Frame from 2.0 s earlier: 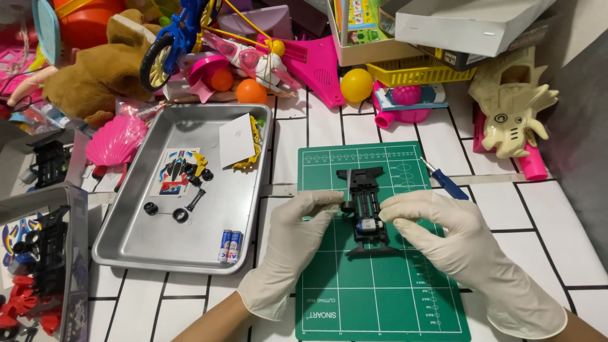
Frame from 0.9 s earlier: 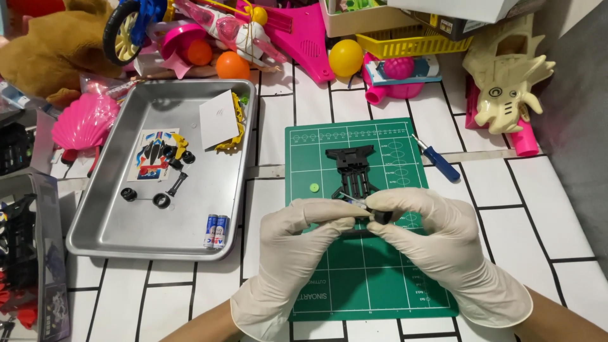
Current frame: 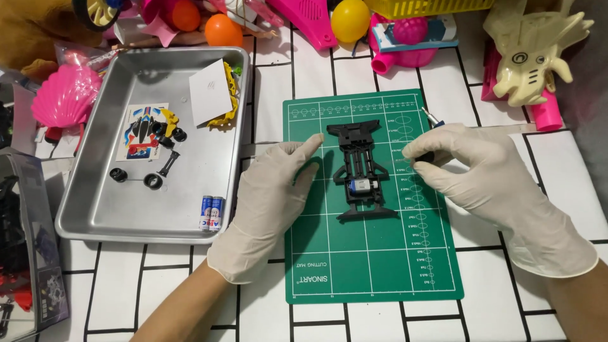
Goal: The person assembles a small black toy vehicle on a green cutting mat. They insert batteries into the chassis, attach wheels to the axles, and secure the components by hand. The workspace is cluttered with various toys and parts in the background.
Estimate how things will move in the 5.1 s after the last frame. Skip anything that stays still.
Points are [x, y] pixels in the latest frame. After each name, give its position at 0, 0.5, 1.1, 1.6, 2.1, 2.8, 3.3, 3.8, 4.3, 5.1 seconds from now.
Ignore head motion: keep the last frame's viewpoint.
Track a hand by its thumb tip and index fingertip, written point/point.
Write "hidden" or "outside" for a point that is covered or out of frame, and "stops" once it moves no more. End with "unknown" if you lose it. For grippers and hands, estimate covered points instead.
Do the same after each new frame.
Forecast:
black toy car chassis: [360, 169] [360, 169] [360, 169] [360, 169] [360, 169] [364, 165] [361, 168] [355, 156] [349, 158] [343, 158]
metal axle with black wheel: [418, 158] [411, 178] [409, 184] [404, 188] [403, 188] [399, 190] [393, 191] [389, 188] [384, 193] [380, 194]
left hand: [312, 165]/[322, 137] [313, 170]/[322, 140] [366, 183]/[402, 159] [369, 188]/[402, 162] [356, 172]/[404, 161] [355, 178]/[390, 161] [366, 199]/[341, 139] [368, 193]/[358, 158] [361, 199]/[352, 153] [356, 197]/[349, 150]
right hand: [415, 167]/[407, 157] [420, 179]/[409, 174] [427, 183]/[411, 179] [424, 187]/[408, 186] [420, 188]/[418, 191] [417, 192]/[401, 186] [411, 190]/[400, 185] [405, 186]/[392, 180] [402, 189]/[388, 186] [404, 190]/[385, 188]

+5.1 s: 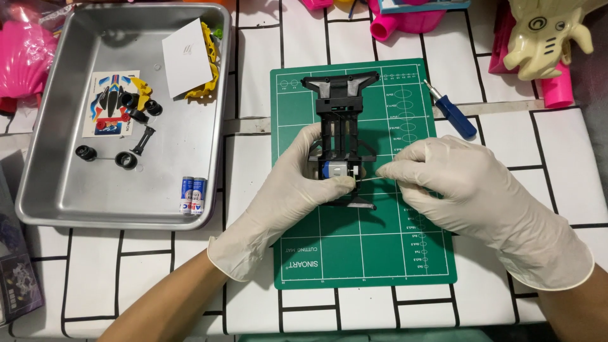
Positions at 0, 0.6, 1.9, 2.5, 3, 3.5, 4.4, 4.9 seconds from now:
metal axle with black wheel: [379, 178] [369, 179] [367, 181] [367, 179] [365, 180] [397, 175] [378, 177] [377, 177]
right hand: [405, 174]/[384, 172] [384, 189]/[370, 173] [379, 178]/[371, 176] [374, 181]/[372, 178] [371, 184]/[369, 182] [393, 195]/[382, 172] [389, 184]/[379, 172] [386, 177]/[380, 175]

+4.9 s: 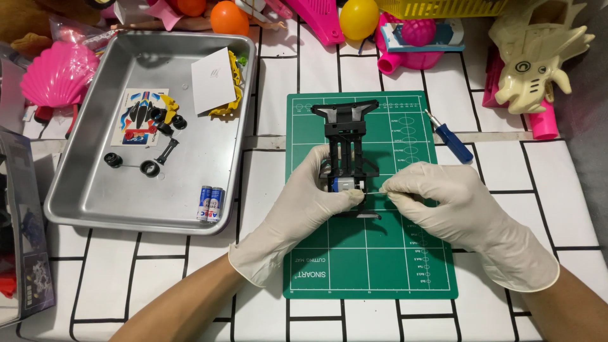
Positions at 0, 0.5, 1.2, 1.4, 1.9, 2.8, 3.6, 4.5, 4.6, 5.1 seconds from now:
metal axle with black wheel: [382, 194] [377, 190] [381, 195] [376, 190] [375, 192] [373, 194] [371, 195] [369, 199] stops
left hand: [364, 195]/[352, 155] [362, 192]/[349, 153] [362, 195]/[350, 155] [361, 193]/[348, 155] [362, 195]/[351, 157] [362, 197]/[350, 156] [366, 199]/[351, 160] [367, 205]/[354, 164] stops
right hand: [390, 194]/[385, 192] [391, 196]/[381, 185] [389, 196]/[381, 192] [392, 187]/[383, 180] [393, 187]/[383, 189] [387, 186]/[379, 196] [381, 189]/[379, 189] [374, 192]/[375, 200] [376, 189]/[377, 198] [370, 197]/[367, 201]

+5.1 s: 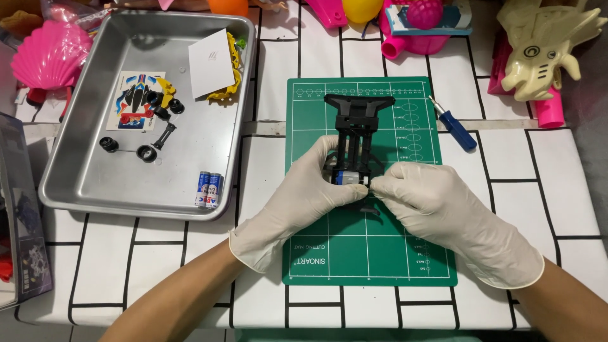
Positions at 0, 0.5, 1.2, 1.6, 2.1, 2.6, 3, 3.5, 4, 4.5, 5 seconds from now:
metal axle with black wheel: [371, 189] [371, 185] [371, 185] [376, 188] [386, 191] [376, 191] [388, 188] [386, 187] [383, 186] stops
left hand: [369, 194]/[357, 150] [368, 189]/[355, 148] [368, 189]/[353, 148] [366, 188]/[355, 145] [366, 190]/[355, 145] [364, 189]/[354, 146] [363, 186]/[354, 144] stops
right hand: [372, 184]/[369, 188] [378, 183]/[375, 179] [381, 179]/[376, 181] [374, 197]/[374, 179] [386, 205]/[374, 186] [381, 200]/[372, 186] [387, 206]/[378, 177] [390, 205]/[383, 171] [386, 201]/[382, 173] [381, 202]/[379, 174] [380, 200]/[377, 172]

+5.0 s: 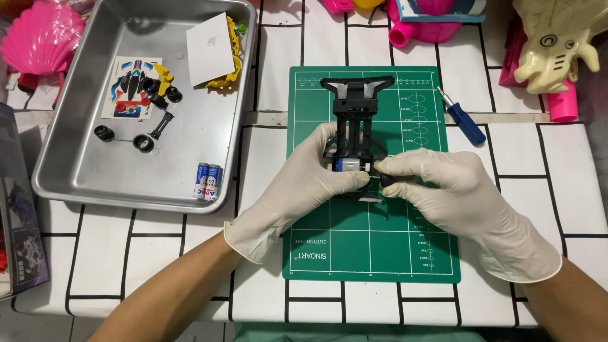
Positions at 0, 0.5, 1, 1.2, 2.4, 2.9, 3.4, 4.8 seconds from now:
left hand: [367, 177]/[359, 135] [347, 156]/[360, 137] [361, 177]/[360, 135] [363, 178]/[358, 137] [366, 179]/[355, 144] [366, 179]/[355, 145] [366, 179]/[356, 145] [369, 167]/[370, 136]
right hand: [385, 194]/[384, 166] [386, 192]/[385, 165] [386, 189]/[383, 164] [382, 189]/[380, 165] [379, 191]/[384, 164] [380, 191]/[383, 164] [376, 189]/[381, 165] [405, 161]/[403, 124]

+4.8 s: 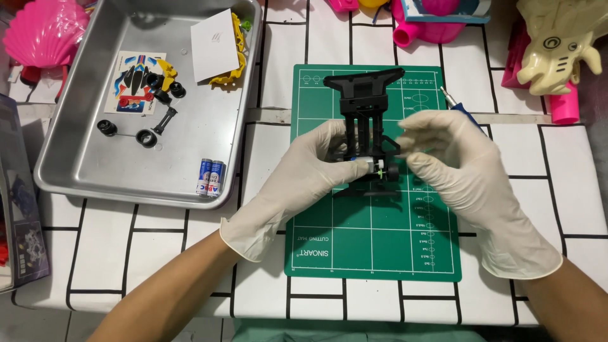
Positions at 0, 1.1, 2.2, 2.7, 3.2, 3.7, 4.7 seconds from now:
black toy car chassis: [365, 134] [396, 128] [401, 123] [405, 118] [407, 115] [400, 119] [398, 120]
metal axle with black wheel: [391, 173] [419, 164] [424, 156] [426, 151] [429, 149] [423, 152] [422, 153]
small black wheel: [162, 97] [162, 97] [150, 83] [239, 114] [367, 158] stops
left hand: [372, 165]/[374, 135] [379, 173]/[358, 109] [165, 97]/[158, 75] [328, 133]/[325, 122] [367, 161]/[371, 138] [368, 168]/[371, 146] [367, 168]/[369, 147]
right hand: [408, 159]/[407, 123] [391, 164]/[392, 121] [391, 158]/[397, 114] [393, 151]/[401, 108] [392, 153]/[404, 113] [389, 158]/[399, 118] [389, 157]/[399, 117]

